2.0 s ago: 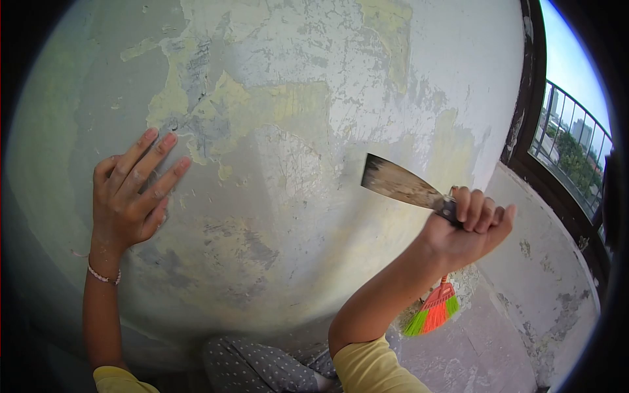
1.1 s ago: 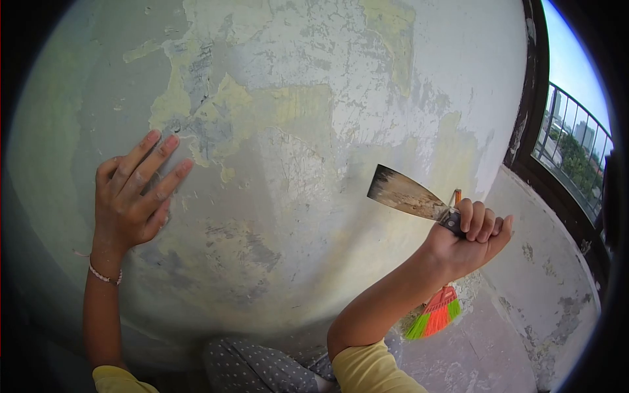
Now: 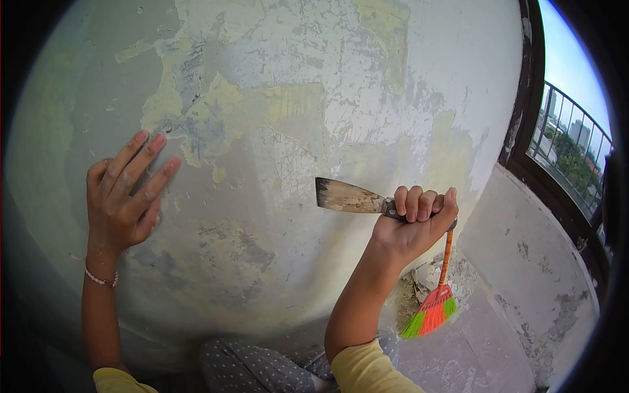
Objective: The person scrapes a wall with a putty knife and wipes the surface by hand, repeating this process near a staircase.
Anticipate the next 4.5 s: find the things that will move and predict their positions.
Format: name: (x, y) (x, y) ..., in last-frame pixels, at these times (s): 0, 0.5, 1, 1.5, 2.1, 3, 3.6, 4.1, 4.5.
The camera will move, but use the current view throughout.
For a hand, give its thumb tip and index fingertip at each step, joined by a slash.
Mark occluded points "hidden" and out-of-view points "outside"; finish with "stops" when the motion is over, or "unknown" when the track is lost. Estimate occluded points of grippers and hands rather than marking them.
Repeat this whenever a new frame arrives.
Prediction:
metal putty knife with dark handle: (379, 204) (385, 205) (418, 223) (433, 226) (324, 202) (362, 207) (431, 241) (403, 233) (398, 238)
right hand: (460, 194)/(438, 215) (465, 198)/(446, 216) (496, 220)/(471, 242) (505, 222)/(481, 240) (404, 158)/(392, 181) (441, 176)/(423, 200) (507, 241)/(481, 258) (485, 227)/(452, 247) (488, 230)/(453, 254)

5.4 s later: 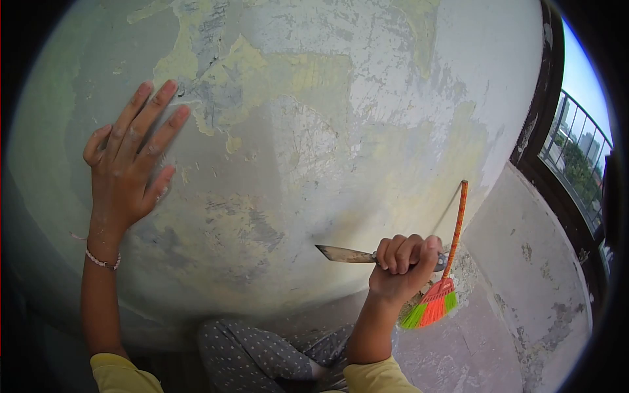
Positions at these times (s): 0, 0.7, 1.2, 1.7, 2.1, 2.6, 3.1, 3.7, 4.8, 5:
metal putty knife with dark handle: (374, 257) (380, 295) (382, 296) (379, 308) (398, 265) (345, 157) (375, 156) (373, 146) (400, 129) (361, 140)
left hand: (157, 155)/(185, 116) (314, 235)/(347, 206) (322, 177)/(346, 133) (291, 228)/(307, 192) (288, 257)/(280, 233) (283, 285)/(286, 267) stops
right hand: (439, 239)/(422, 259) (410, 278)/(406, 287) (412, 281)/(408, 289) (406, 284)/(396, 293) (439, 255)/(435, 275) (440, 133)/(443, 189) (497, 124)/(484, 198) (479, 111)/(473, 164) (503, 53)/(508, 132) (448, 78)/(454, 135)

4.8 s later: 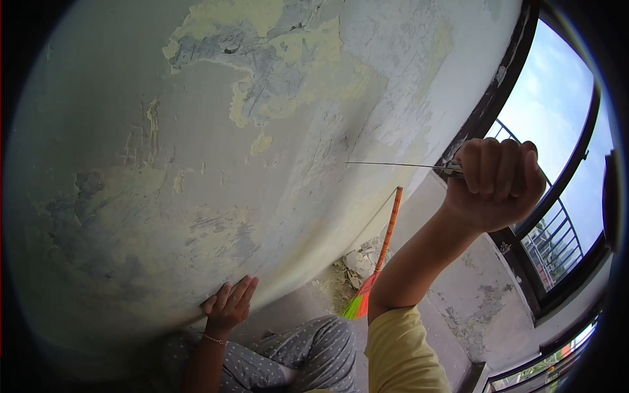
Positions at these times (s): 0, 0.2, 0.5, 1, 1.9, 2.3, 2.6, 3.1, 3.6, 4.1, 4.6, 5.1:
metal putty knife with dark handle: (442, 168) (408, 169) (460, 177) (461, 198) (410, 173) (407, 173) (470, 199) (407, 176) (337, 197) (416, 190) (434, 205) (432, 195)
right hand: (532, 158)/(516, 191) (499, 155)/(486, 185) (539, 159)/(525, 195) (520, 193)/(507, 224) (490, 165)/(480, 192) (508, 180)/(493, 207) (545, 204)/(527, 229) (507, 176)/(491, 203) (429, 154)/(422, 186) (500, 179)/(486, 206) (499, 209)/(480, 230) (499, 199)/(478, 221)

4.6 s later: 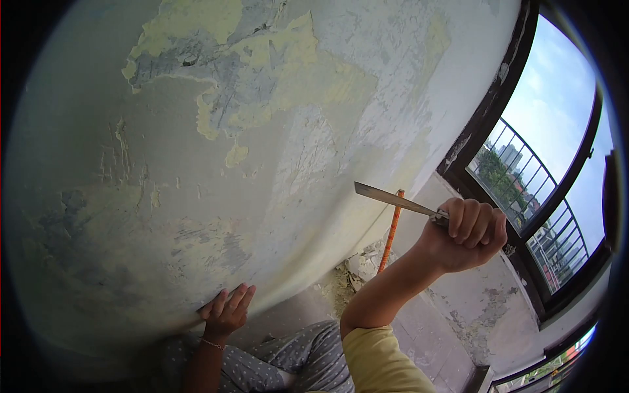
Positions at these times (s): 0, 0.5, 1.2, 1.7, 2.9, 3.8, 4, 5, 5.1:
metal putty knife with dark handle: (430, 213) (429, 202) (447, 197) (440, 195) (413, 193) (402, 189) (442, 202) (362, 198) (400, 196)
right hand: (501, 217)/(480, 240) (501, 206)/(478, 230) (518, 203)/(493, 227) (512, 198)/(487, 223) (497, 182)/(473, 215) (481, 168)/(462, 201) (501, 186)/(480, 212) (437, 150)/(427, 185) (470, 165)/(454, 198)

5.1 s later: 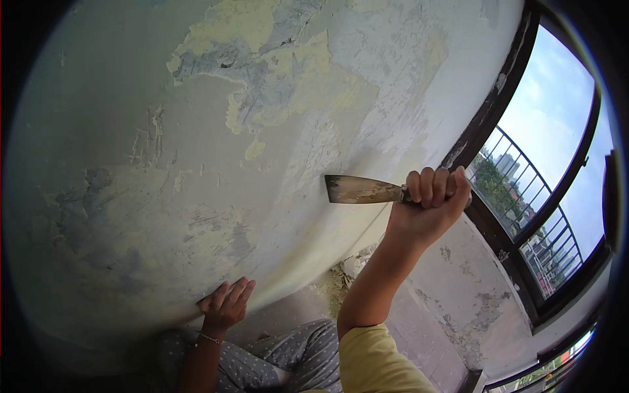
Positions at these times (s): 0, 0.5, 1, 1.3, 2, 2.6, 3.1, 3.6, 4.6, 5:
metal putty knife with dark handle: (396, 194) (402, 190) (399, 197) (420, 201) (364, 193) (403, 212) (405, 215) (414, 212) (390, 206) (395, 205)
right hand: (460, 167)/(445, 197) (474, 176)/(455, 203) (462, 179)/(444, 205) (481, 195)/(463, 218) (425, 185)/(415, 202) (457, 209)/(442, 224) (456, 210)/(441, 223) (460, 206)/(445, 223) (446, 198)/(433, 214) (451, 199)/(435, 216)

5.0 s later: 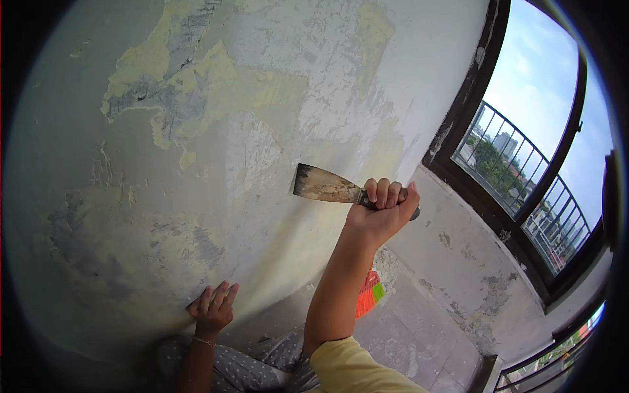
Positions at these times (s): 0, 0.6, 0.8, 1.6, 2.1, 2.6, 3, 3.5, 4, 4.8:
metal putty knife with dark handle: (356, 195) (384, 227) (318, 195) (319, 312) (331, 307) (331, 306) (330, 308) (327, 310) (326, 312) (353, 270)
left hand: (224, 298)/(235, 286) (224, 300)/(234, 288) (223, 300)/(234, 288) (276, 222)/(275, 183) (279, 321)/(278, 322) (286, 317)/(285, 326) (287, 332)/(282, 331) (305, 275)/(308, 253) (275, 262)/(288, 218) (229, 277)/(264, 252)
right hand: (418, 181)/(402, 202) (437, 220)/(421, 237) (387, 181)/(373, 201) (341, 290)/(341, 298) (356, 296)/(354, 302) (356, 296)/(353, 301) (356, 295)/(353, 301) (358, 291)/(350, 298) (351, 290)/(346, 298) (389, 260)/(384, 275)

